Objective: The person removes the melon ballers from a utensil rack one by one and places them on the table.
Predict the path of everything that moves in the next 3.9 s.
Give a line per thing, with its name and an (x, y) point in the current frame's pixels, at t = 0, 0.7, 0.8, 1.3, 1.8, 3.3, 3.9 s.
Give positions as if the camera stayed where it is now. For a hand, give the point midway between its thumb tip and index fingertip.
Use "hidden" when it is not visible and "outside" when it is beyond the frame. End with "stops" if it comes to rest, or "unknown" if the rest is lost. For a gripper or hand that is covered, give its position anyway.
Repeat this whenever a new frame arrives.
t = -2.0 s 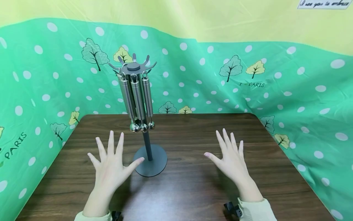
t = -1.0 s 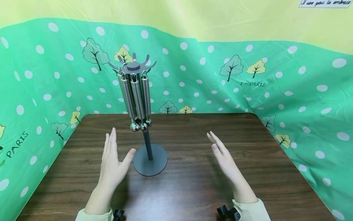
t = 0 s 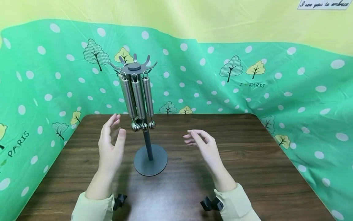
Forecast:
left hand: (124, 121) (125, 105) (124, 102) (119, 85) (116, 70) (124, 58) (125, 60)
right hand: (195, 132) (188, 123) (186, 121) (180, 114) (172, 107) (152, 102) (152, 102)

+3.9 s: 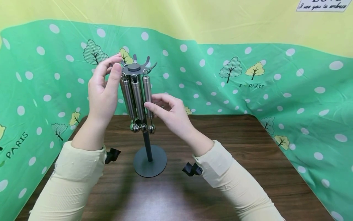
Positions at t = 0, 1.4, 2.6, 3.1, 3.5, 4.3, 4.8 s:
steel melon baller with oval scoop: (148, 101) (174, 114) (178, 137) (177, 145) (177, 151) (177, 158) (176, 160)
right hand: (152, 102) (176, 112) (181, 133) (180, 141) (180, 146) (181, 154) (180, 156)

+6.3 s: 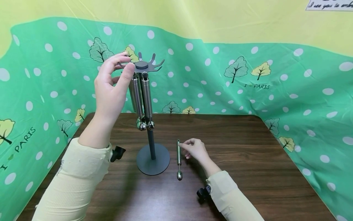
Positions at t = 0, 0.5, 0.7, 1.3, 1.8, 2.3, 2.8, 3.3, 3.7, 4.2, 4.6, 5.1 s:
steel melon baller with oval scoop: (148, 101) (148, 101) (148, 101) (148, 101) (148, 101) (151, 101) (152, 102) (154, 101) (161, 101) (174, 103) (184, 112) (189, 124)
left hand: (135, 62) (137, 64) (138, 64) (140, 65) (141, 65) (141, 65) (142, 65) (142, 64) (135, 60) (129, 58) stops
right hand: (186, 146) (184, 134) (182, 130) (173, 116) (165, 107) (156, 104) (155, 105) (156, 105) (162, 106) (175, 106) (185, 114) (192, 123)

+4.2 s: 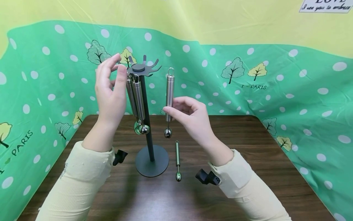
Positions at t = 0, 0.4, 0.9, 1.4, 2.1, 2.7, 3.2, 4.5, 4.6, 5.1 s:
steel melon baller with oval scoop: (169, 103) (180, 112) (186, 124) (188, 133) (188, 142) (187, 150) (186, 156) (185, 160) stops
right hand: (172, 107) (182, 114) (190, 123) (191, 131) (192, 140) (191, 147) (190, 153) (189, 158) stops

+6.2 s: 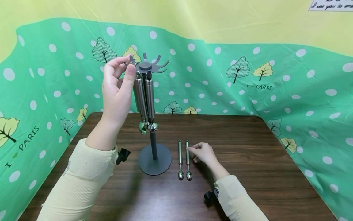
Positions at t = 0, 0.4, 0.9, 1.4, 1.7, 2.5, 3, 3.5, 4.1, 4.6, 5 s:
steel melon baller with round scoop: (151, 103) (151, 103) (151, 103) (151, 103) (151, 103) (156, 102) (157, 103) (159, 101) (173, 97) (190, 104) (197, 116)
left hand: (135, 63) (137, 62) (139, 64) (141, 65) (141, 66) (142, 66) (141, 66) (140, 65) (133, 58) (132, 56) (132, 55)
right hand: (195, 150) (193, 138) (186, 124) (178, 112) (170, 109) (160, 109) (161, 109) (163, 108) (176, 106) (193, 110) (201, 120)

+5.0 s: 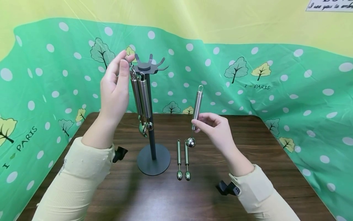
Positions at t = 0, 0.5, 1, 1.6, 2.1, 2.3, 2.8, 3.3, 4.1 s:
steel melon baller with round scoop: (196, 117) (200, 128) (201, 137) (199, 146) (197, 153) (197, 156) (196, 159) stops
left hand: (130, 55) (131, 57) (132, 58) (133, 57) (134, 58) (134, 58) (134, 60) stops
right hand: (199, 120) (205, 130) (206, 138) (204, 148) (202, 152) (201, 156) (200, 159) stops

